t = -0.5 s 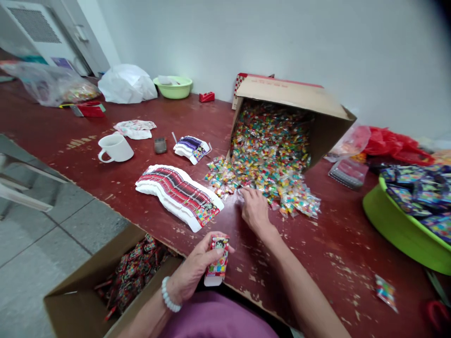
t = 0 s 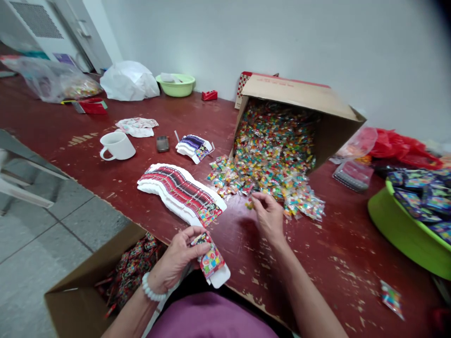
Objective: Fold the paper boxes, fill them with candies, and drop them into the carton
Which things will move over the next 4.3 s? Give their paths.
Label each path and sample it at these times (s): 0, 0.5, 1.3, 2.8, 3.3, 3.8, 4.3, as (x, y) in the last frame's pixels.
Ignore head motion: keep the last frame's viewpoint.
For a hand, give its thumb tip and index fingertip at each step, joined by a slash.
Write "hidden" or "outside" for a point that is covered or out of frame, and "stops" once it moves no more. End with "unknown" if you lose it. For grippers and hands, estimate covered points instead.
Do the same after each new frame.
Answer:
colorful printed paper candy box: (209, 256) (229, 261) (226, 262) (219, 269) (204, 266) hidden hidden
small clear candy packet: (251, 203) (250, 244) hidden hidden hidden hidden hidden
colorful printed paper candy box: (210, 213) (210, 213) (210, 213) (210, 213) (210, 213) (212, 214) (214, 254)
left hand: (211, 245)/(208, 235) (231, 262)/(228, 243) (228, 236)/(240, 244) (225, 239)/(237, 242) (207, 238)/(215, 233) (147, 251)/(146, 239) (211, 251)/(223, 246)
right hand: (254, 197)/(250, 197) (253, 232)/(254, 234) (252, 245)/(248, 238) (230, 258)/(224, 256) (200, 286)/(202, 237) (215, 213)/(225, 204) (231, 228)/(232, 230)

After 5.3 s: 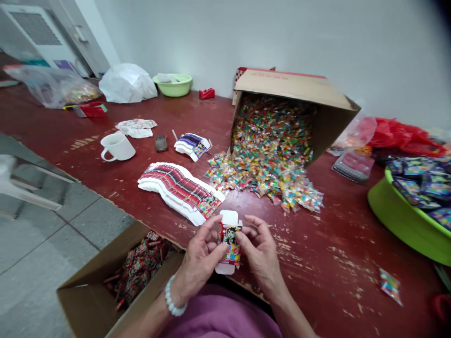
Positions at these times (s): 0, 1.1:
colorful printed paper candy box: (228, 245) (221, 260)
left hand: (229, 245)/(219, 217) (222, 231)/(238, 237)
right hand: (237, 232)/(242, 218) (231, 240)/(229, 244)

